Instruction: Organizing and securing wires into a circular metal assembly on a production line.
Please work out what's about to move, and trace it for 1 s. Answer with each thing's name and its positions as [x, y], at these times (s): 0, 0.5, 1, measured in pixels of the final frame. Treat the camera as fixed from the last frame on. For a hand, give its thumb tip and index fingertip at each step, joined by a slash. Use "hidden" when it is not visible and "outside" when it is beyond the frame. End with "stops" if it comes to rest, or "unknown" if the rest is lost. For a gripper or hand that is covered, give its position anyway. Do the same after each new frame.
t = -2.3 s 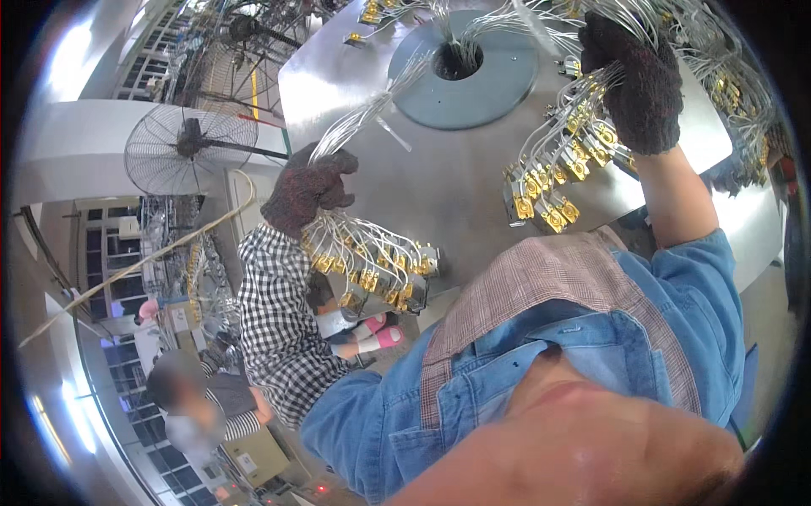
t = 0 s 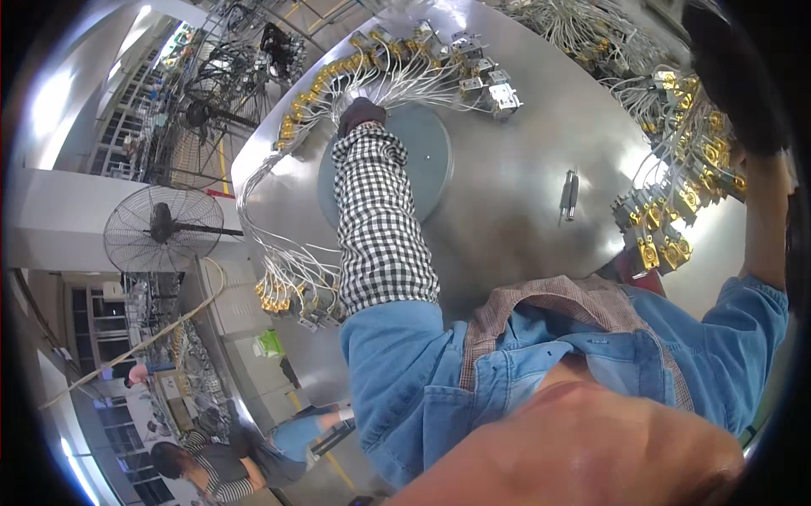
white wire bundle with brass terminals: [272, 240] [255, 265] [263, 260]
left hand: [383, 110]/[365, 107] [339, 136]/[323, 100] [375, 129]/[372, 124]

